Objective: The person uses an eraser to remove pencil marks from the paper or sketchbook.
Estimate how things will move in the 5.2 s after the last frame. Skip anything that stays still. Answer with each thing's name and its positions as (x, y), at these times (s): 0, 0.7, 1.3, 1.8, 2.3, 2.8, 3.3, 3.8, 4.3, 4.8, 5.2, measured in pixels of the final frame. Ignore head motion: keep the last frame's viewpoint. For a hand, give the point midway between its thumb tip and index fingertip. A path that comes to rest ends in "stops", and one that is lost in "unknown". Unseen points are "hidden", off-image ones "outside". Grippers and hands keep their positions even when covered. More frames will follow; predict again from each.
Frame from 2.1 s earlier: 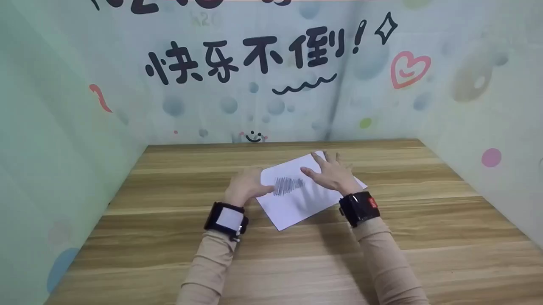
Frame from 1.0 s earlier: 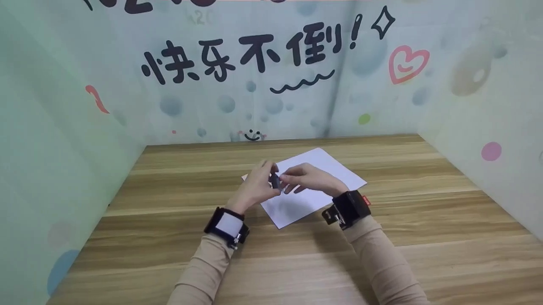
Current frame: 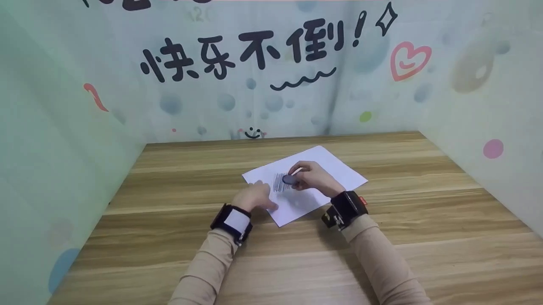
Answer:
white paper sheet with pencil marks: (305, 183) (311, 202) (319, 214) (320, 219) (316, 213) stops
small dark gray eraser: (289, 180) (280, 195) (276, 203) (274, 205) (275, 200) (276, 194) (274, 198) stops
left hand: (271, 196) (267, 207) (267, 207) (269, 210) (269, 203) stops
right hand: (290, 171) (279, 186) (274, 196) (274, 200) (277, 195) (275, 194) (274, 200) stops

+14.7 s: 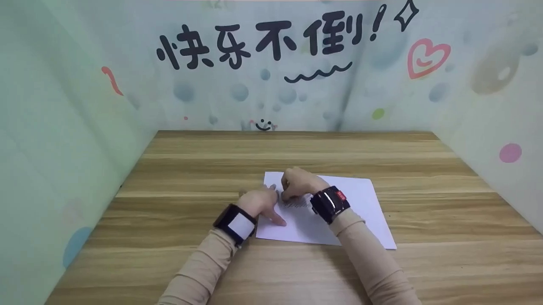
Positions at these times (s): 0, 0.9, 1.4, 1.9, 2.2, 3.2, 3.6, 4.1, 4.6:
small dark gray eraser: (283, 196) (282, 198) (282, 201) (284, 195) (280, 197) (280, 197) (289, 180) (282, 186) (279, 192)
right hand: (285, 190) (282, 194) (282, 196) (284, 195) (281, 194) (282, 192) (285, 177) (282, 183) (278, 191)

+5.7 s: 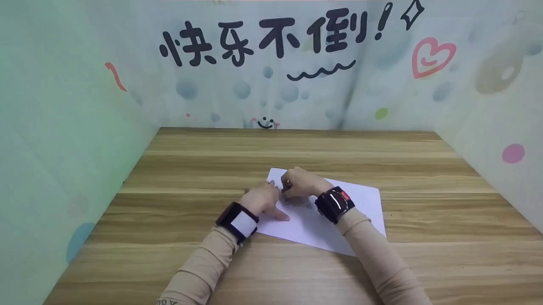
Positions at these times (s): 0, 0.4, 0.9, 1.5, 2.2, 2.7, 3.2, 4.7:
small dark gray eraser: (285, 190) (283, 193) (286, 188) (286, 190) (291, 178) (286, 184) stops
right hand: (284, 190) (283, 192) (284, 188) (285, 187) (290, 177) (283, 181) (285, 187) (284, 190)

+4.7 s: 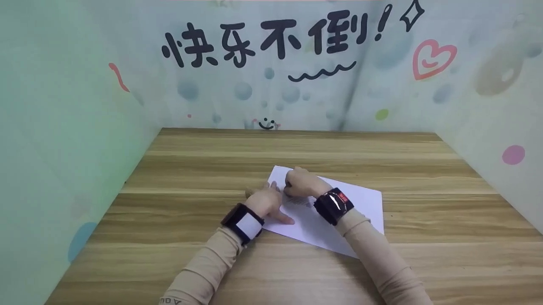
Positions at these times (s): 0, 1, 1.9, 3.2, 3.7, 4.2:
white paper sheet with pencil marks: (324, 211) (323, 212) (319, 219) (319, 221) (321, 220) (323, 218)
right hand: (286, 190) (295, 180) unknown

